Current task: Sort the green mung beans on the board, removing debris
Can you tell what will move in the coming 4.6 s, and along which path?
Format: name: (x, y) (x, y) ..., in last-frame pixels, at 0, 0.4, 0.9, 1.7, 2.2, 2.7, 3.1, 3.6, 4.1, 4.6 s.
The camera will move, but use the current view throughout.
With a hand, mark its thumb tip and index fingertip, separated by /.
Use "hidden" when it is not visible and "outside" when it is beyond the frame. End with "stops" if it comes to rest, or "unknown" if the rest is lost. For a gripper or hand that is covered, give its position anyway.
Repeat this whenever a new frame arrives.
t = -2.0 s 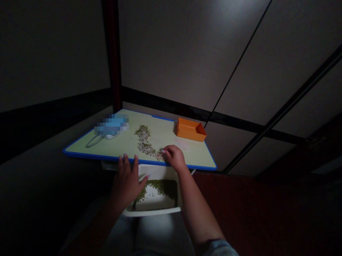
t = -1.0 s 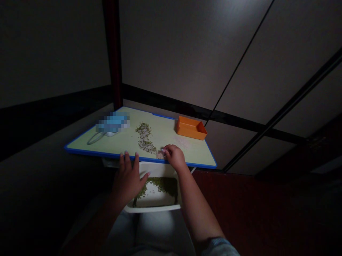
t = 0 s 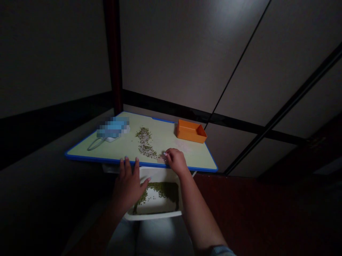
clear plastic protractor: (162, 158) (161, 157) (167, 154) (178, 151) (168, 151) (171, 155) (174, 154) (174, 154) (169, 153) (172, 154)
right hand: (166, 154)/(165, 155) (164, 155)/(163, 155) (170, 152)/(170, 152) (183, 149)/(183, 149) (172, 148)/(172, 149) (177, 151)/(176, 153) (179, 151)/(179, 153) (179, 151)/(179, 153) (172, 149)/(173, 151) (177, 151)/(176, 152)

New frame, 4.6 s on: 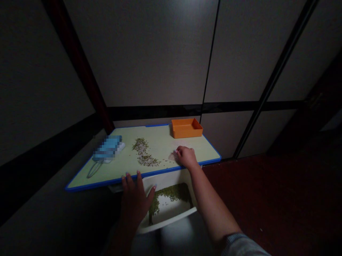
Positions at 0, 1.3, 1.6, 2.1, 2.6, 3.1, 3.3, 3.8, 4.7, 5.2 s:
clear plastic protractor: (173, 156) (173, 160) (170, 160) (171, 158) (170, 158) (174, 155) (171, 157) (179, 150) (175, 152) (164, 156)
right hand: (177, 151)/(177, 153) (176, 155)/(175, 156) (173, 156)/(173, 157) (174, 154)/(175, 155) (173, 154)/(174, 155) (177, 151)/(178, 153) (174, 153)/(174, 154) (180, 147)/(182, 149) (176, 150)/(178, 151) (164, 153)/(167, 155)

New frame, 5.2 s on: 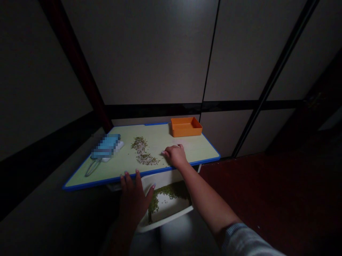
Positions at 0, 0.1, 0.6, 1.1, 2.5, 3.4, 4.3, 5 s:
clear plastic protractor: (163, 154) (159, 157) (166, 160) (169, 158) (173, 157) (171, 156) (177, 145) (178, 145)
right hand: (163, 152)/(166, 154) (160, 154)/(163, 156) (166, 158)/(166, 159) (171, 153)/(172, 154) (174, 153)/(176, 155) (173, 153)/(174, 154) (181, 143)/(181, 146) (182, 142)/(183, 146)

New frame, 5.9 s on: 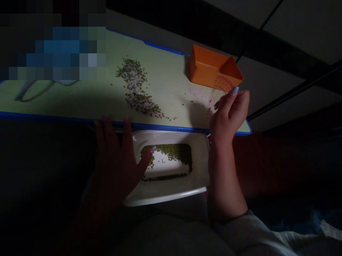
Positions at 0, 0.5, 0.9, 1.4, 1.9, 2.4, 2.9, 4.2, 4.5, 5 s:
clear plastic protractor: (222, 89) (216, 93) (196, 95) (193, 100) (192, 99) (193, 98) (188, 94) (183, 95) (181, 96) (180, 90)
left hand: (152, 150)/(128, 119) (150, 149)/(129, 121) (147, 142)/(128, 120) (146, 143)/(127, 120) (147, 144)/(129, 121) (146, 144)/(129, 121) (146, 144)/(130, 120) (145, 145)/(130, 121) (146, 145)/(130, 122) (148, 144)/(131, 122)
right hand: (238, 93)/(220, 93) (227, 90)/(218, 101) (202, 92)/(202, 100) (196, 96)/(198, 102) (196, 96)/(197, 102) (196, 96)/(197, 102) (192, 89)/(194, 94) (185, 92)/(188, 96) (182, 92)/(186, 97) (186, 96)/(182, 89)

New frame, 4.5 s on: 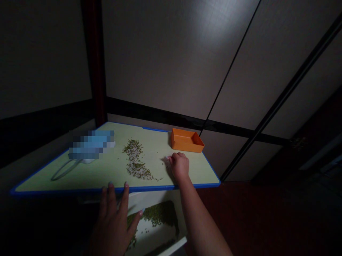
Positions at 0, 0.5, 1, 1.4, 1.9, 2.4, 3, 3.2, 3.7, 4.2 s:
clear plastic protractor: (168, 160) (167, 156) (153, 162) (142, 174) (140, 174) (148, 176) (156, 163) (147, 176) (147, 175) (160, 165)
right hand: (169, 158)/(171, 160) (171, 160)/(169, 155) (160, 164)/(156, 159) (149, 171)/(149, 172) (144, 173)/(143, 172) (157, 172)/(151, 172) (162, 164)/(159, 161) (156, 171)/(151, 170) (155, 173)/(153, 172) (167, 162)/(165, 163)

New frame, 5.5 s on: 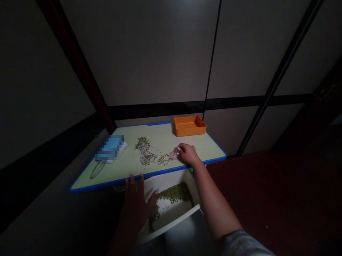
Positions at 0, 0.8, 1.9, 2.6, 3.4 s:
right hand: (179, 149)/(177, 151) (179, 148)/(178, 150) (173, 151)/(171, 153) (174, 152)/(173, 154) (175, 148)/(175, 149)

